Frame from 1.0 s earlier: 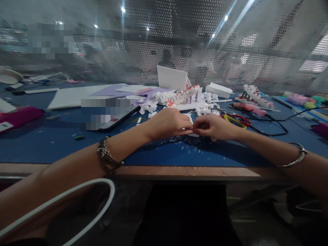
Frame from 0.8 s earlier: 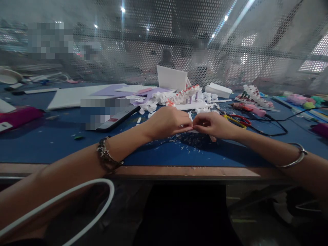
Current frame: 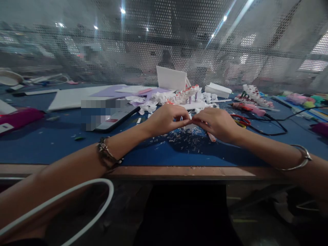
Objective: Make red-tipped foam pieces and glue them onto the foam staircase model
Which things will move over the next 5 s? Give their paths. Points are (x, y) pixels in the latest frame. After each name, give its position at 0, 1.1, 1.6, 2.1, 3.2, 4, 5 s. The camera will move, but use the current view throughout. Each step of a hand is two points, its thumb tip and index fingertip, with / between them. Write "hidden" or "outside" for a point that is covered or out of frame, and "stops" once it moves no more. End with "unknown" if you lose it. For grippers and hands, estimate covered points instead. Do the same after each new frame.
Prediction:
small white foam piece: (191, 123) (192, 119) (194, 120) (196, 123) (200, 117) stops
left hand: (190, 122)/(187, 125) (191, 115)/(190, 116) (191, 116)/(189, 119) unknown
right hand: (194, 122)/(194, 122) (195, 118)/(190, 114) (195, 118)/(191, 116) (195, 117)/(195, 118) (198, 110)/(199, 112) (199, 114)/(195, 112) (198, 113)/(194, 110)

